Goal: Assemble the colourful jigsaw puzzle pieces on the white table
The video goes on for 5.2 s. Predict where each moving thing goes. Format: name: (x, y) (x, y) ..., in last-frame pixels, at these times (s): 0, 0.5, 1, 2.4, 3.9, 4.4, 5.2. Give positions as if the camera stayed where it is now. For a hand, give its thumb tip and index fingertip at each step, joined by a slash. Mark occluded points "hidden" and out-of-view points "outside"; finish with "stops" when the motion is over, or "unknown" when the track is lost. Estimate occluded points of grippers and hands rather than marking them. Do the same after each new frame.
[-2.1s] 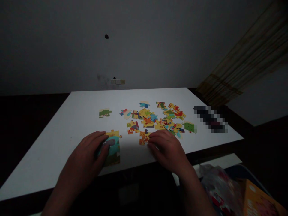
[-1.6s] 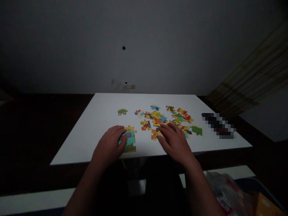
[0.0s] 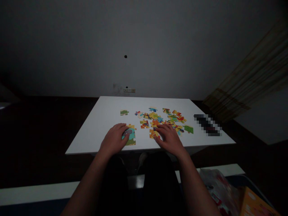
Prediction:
light blue puzzle piece with yellow edge: (160, 119) (160, 119) (160, 119) (160, 119) (139, 127) (131, 126) (133, 127)
left hand: (129, 133)/(129, 129) (129, 132)/(129, 129) (129, 132)/(129, 129) (128, 132)/(129, 129) (126, 133)/(129, 128) (116, 136)/(120, 131) (117, 135)/(120, 131)
right hand: (155, 136)/(154, 130) (155, 136)/(154, 130) (155, 135)/(154, 130) (159, 120)/(159, 115) (141, 127)/(137, 120) (134, 123)/(128, 122) (136, 137)/(131, 133)

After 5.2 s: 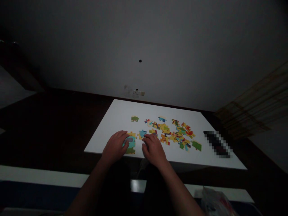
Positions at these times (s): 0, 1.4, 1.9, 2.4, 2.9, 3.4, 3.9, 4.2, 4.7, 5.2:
yellow puzzle piece with dark markings: hidden (186, 140) (183, 139) (189, 139) (183, 145) (175, 148) stops
green and teal puzzle piece: hidden (182, 131) (182, 131) (182, 131) (182, 131) (180, 134) (178, 133) (144, 131) (137, 127) (169, 138)
left hand: (127, 141)/(130, 136) (128, 140)/(129, 136) (129, 139)/(128, 135) (128, 139)/(128, 135) (129, 139)/(128, 135) (128, 140)/(129, 137) (126, 141)/(129, 140) stops
right hand: (144, 145)/(141, 141) (156, 159)/(154, 158) (182, 141)/(185, 134) (189, 142)/(192, 138) (189, 146)/(186, 145) (178, 139)/(179, 135) (179, 134)/(179, 131) (147, 129)/(147, 127) (142, 126)/(140, 124) (173, 138)/(168, 136)

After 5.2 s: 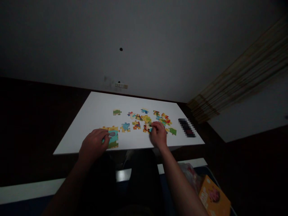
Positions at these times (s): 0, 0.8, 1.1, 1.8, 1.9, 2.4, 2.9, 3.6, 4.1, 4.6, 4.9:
orange and yellow puzzle piece: (147, 128) (147, 128) (147, 128) (147, 128) (147, 128) (147, 128) (147, 128) (147, 128) (146, 128) (144, 130) (140, 130)
green and teal puzzle piece: (150, 128) (154, 130) (160, 128) (164, 130) (164, 130) (164, 130) hidden hidden hidden hidden hidden
green and yellow puzzle piece: (162, 122) (162, 122) (162, 122) (173, 123) (174, 123) (165, 122) (157, 125) (159, 123) (159, 123) (159, 123) hidden
right hand: (154, 128)/(150, 126) (157, 129)/(153, 127) (162, 128)/(160, 125) (174, 124)/(175, 122) (176, 125)/(176, 123) (170, 124)/(168, 121) (163, 125)/(160, 124) (150, 133)/(151, 133) (145, 130)/(149, 127) (146, 132)/(146, 124) (140, 130)/(141, 125)

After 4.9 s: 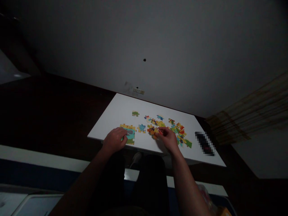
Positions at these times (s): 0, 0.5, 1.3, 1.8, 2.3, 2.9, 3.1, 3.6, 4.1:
orange and yellow puzzle piece: (155, 133) (126, 121) (125, 121) (125, 120) (132, 122) stops
left hand: (124, 135)/(128, 135) (125, 136)/(127, 136) (125, 137)/(127, 136) (125, 136)/(127, 136) (125, 136)/(129, 134) (126, 136)/(130, 131) (126, 136)/(130, 132) (129, 137)/(131, 128) (128, 135)/(129, 129)
right hand: (155, 132)/(156, 129) (127, 119)/(125, 116) (126, 121)/(123, 117) (126, 118)/(125, 115) (134, 120)/(132, 118) (132, 123)/(130, 120) (132, 123)/(131, 122) (152, 144)/(149, 141) (172, 144)/(171, 138)

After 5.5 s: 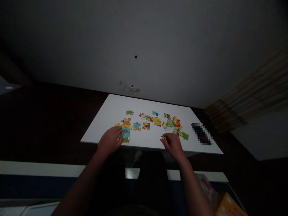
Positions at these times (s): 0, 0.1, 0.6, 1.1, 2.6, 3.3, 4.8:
yellow and purple puzzle piece: (149, 119) (149, 119) (149, 119) (149, 119) (119, 121) stops
right hand: (163, 139)/(161, 137) (162, 139)/(161, 137) (162, 137)/(160, 136) (157, 128)/(155, 125) (120, 118)/(119, 117) (120, 119)/(118, 118) (165, 140)/(166, 134)

